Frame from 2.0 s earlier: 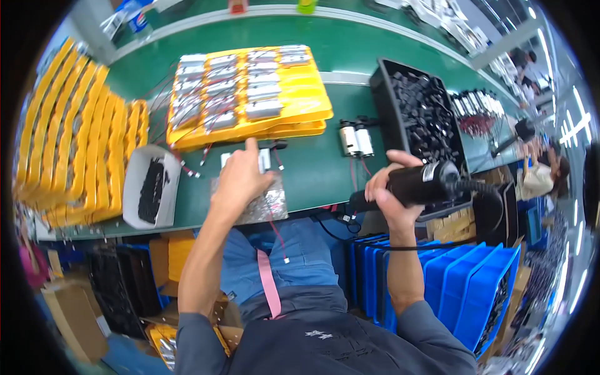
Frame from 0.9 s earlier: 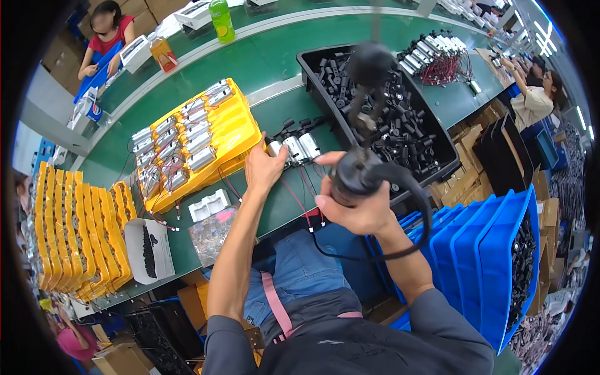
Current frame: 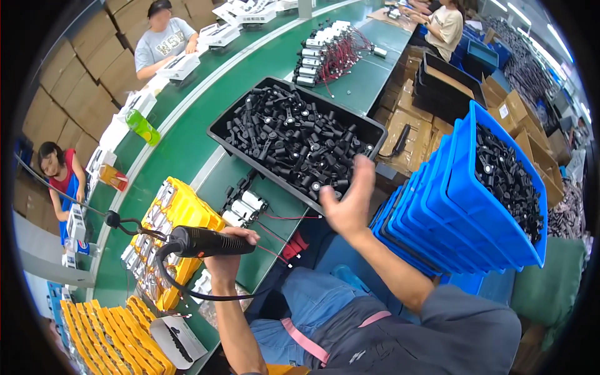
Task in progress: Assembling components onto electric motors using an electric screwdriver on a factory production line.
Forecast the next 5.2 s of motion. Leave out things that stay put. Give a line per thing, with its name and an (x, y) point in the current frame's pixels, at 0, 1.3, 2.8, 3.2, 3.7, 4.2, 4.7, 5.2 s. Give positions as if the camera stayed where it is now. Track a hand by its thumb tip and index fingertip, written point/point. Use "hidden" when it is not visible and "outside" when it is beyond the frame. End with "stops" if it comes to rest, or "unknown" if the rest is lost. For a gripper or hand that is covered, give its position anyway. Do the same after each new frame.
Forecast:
silver motor with black fitting: (232, 219) hidden (241, 209) stops
silver motor with red wires: (168, 196) (168, 196) (171, 185) (154, 189) (192, 313) (247, 351) (197, 354) (254, 328)
black plastic crank arm: hidden hidden hidden (317, 94) (262, 302) (271, 329) (271, 320) (238, 306)
black bin of plastic parts: (295, 142) (300, 118) (294, 120) stops
left hand: (215, 236)/(244, 223) (265, 167)/(239, 151) (180, 183)/(171, 192) (150, 187)/(159, 186) (205, 313)/(176, 298) (247, 364)/(238, 332) (192, 359)/(190, 340) (258, 330)/(243, 316)
right hand: (334, 183)/(358, 158) (370, 146)/(383, 128) (297, 125)/(296, 111) (311, 99)/(313, 90) (270, 307)/(248, 288) (272, 346)/(289, 335) (270, 320)/(278, 323) (242, 303)/(239, 299)

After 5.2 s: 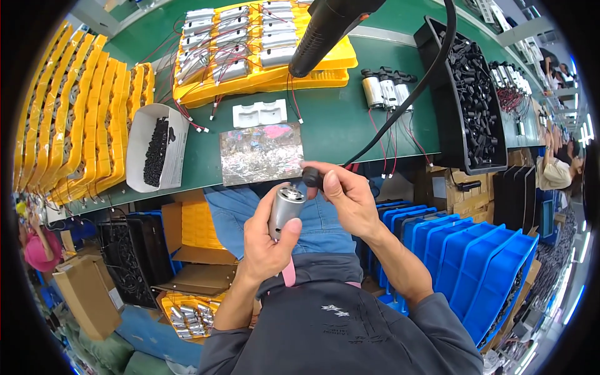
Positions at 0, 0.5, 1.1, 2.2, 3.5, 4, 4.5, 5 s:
black electric screwdriver: (326, 28) (326, 28) (326, 28) (326, 28) (395, 134) (402, 114) (388, 98) (390, 106)
silver motor with red wires: (286, 211) (292, 216) (284, 180) (269, 123) stops
black plastic crank arm: (312, 177) (311, 183) (291, 147) hidden (284, 98) stops
left hand: (296, 220)/(284, 187) (299, 223)/(300, 198) (299, 187)/(289, 175) (273, 129)/(253, 119) (310, 182)/(293, 169) (169, 170)/(162, 168) (158, 150)/(157, 152) (285, 150)/(282, 138)
right hand: (325, 179)/(305, 167) (313, 199)/(301, 166) (292, 156)/(285, 140) (279, 105)/(269, 99) (371, 148)/(365, 99) (357, 141)/(362, 98) (336, 123)/(345, 83) (349, 116)/(355, 65)

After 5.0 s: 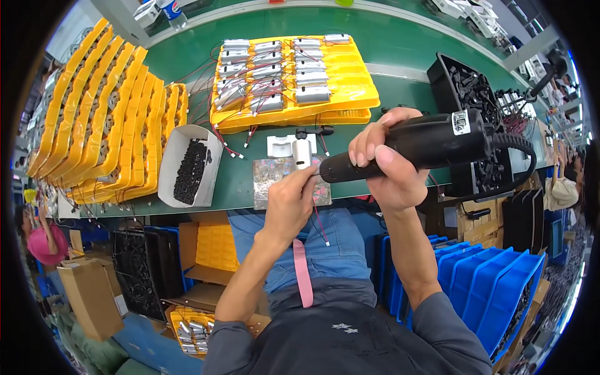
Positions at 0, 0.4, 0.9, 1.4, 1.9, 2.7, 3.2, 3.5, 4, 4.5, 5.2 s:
black electric screwdriver: (412, 146) (409, 156) (364, 84) (331, 65) (311, 63) (310, 71) (282, 74) (272, 75) (449, 143) (503, 204) (471, 201)
silver motor with red wires: (302, 154) (302, 154) (302, 154) (308, 154) (307, 151) (306, 149) (304, 150) (302, 149) (307, 148) (354, 146) (423, 130)
black plastic crank arm: (313, 131) (313, 131) hidden hidden hidden hidden hidden hidden (318, 132) (361, 117) (420, 114)
left hand: (316, 179)/(313, 169) (319, 188)/(314, 185) (307, 147)/(296, 147) (307, 144)/(297, 138) (311, 154)/(298, 127) (314, 156)/(301, 127) (312, 157)/(301, 130) (310, 154)/(299, 127) (314, 148)/(293, 119) (365, 150)/(338, 123) (369, 64)/(352, 50)
right hand: (381, 153)/(386, 112) (362, 168)/(374, 129) (321, 89)/(338, 67) (296, 78)/(305, 74) (283, 86)/(292, 76) (279, 94)/(287, 86) (270, 106)/(276, 86) (264, 105)/(272, 86) (415, 141)/(435, 102) (473, 194)/(493, 166) (443, 207)/(464, 162)

